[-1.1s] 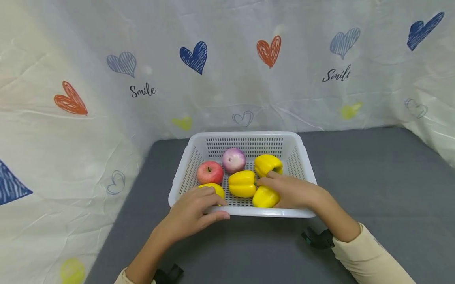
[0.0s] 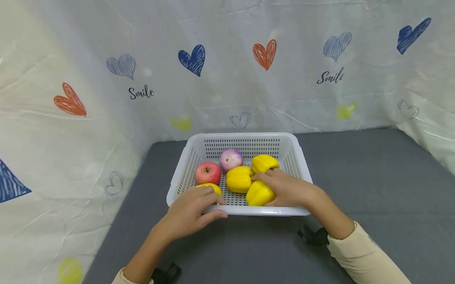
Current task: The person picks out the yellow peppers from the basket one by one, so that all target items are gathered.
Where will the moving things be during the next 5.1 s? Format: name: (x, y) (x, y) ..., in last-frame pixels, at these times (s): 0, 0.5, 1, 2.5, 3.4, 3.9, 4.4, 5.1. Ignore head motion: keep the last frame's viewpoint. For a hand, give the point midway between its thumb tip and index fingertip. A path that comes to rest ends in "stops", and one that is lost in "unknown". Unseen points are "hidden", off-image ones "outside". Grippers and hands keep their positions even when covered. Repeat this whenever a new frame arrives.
yellow bell pepper: (260, 194) (261, 194) (260, 192) (267, 187) (291, 188) (305, 187) (304, 186) (312, 183)
right hand: (256, 194) (255, 194) (257, 191) (263, 183) (283, 186) (295, 185) (295, 186) (304, 182)

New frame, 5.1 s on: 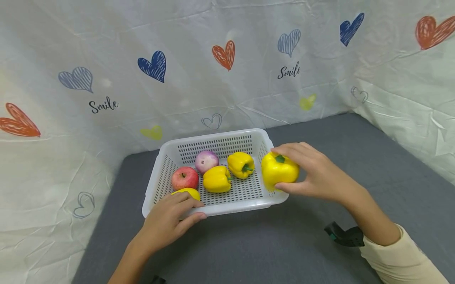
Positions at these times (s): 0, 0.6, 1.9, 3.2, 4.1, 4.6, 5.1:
yellow bell pepper: (279, 170) (290, 160) (298, 156) stops
right hand: (273, 172) (284, 160) (294, 152) (294, 156) (265, 165) (215, 188) (189, 198)

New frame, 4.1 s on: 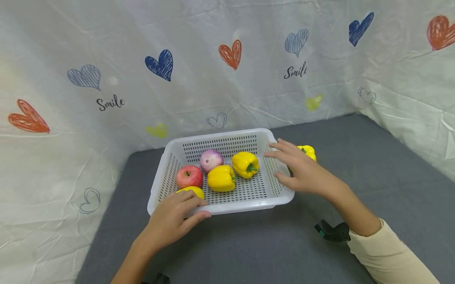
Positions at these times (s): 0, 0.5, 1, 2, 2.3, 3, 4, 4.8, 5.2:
yellow bell pepper: (191, 196) (191, 196) (191, 196) (196, 195) (195, 193) (204, 192) (223, 194) (224, 189) (224, 182)
right hand: (270, 166) (220, 187) (194, 197) (182, 200) (187, 198) (190, 194) (212, 200) (214, 192) (216, 182)

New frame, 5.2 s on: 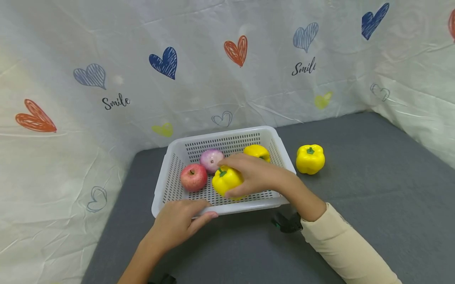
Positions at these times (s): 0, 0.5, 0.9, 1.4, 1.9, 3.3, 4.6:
yellow bell pepper: (228, 183) (236, 182) (242, 182) (253, 179) (264, 176) (305, 150) (307, 164)
right hand: (221, 182) (228, 181) (234, 180) (243, 179) (253, 175) (295, 150) (298, 163)

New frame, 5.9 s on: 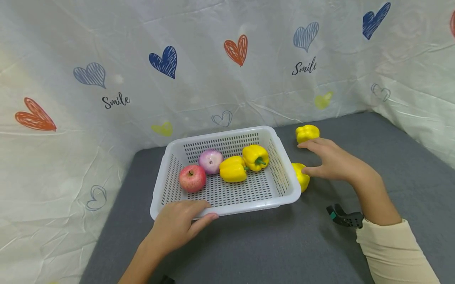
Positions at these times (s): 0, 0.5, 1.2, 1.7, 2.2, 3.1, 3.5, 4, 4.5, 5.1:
yellow bell pepper: (256, 158) (256, 158) (256, 158) (254, 157) (253, 168) (257, 174) (256, 175) (251, 175) (250, 177) (247, 173)
right hand: (299, 160) (293, 156) (261, 164) (252, 162) (249, 165) (248, 159) (243, 172) (245, 178) (245, 180) (240, 174)

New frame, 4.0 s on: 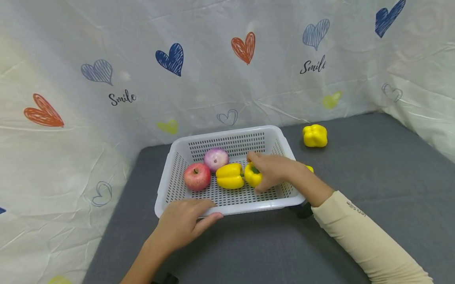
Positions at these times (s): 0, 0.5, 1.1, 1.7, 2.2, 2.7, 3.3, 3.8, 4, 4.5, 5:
yellow bell pepper: (256, 175) (255, 177) (252, 173) (255, 174) (267, 167) (283, 155) (301, 144) (313, 141) (315, 141) (314, 146) (317, 152)
right hand: (250, 178) (250, 180) (245, 174) (252, 174) (264, 169) (278, 157) (296, 144) (307, 139) (310, 140) (310, 143) (312, 150)

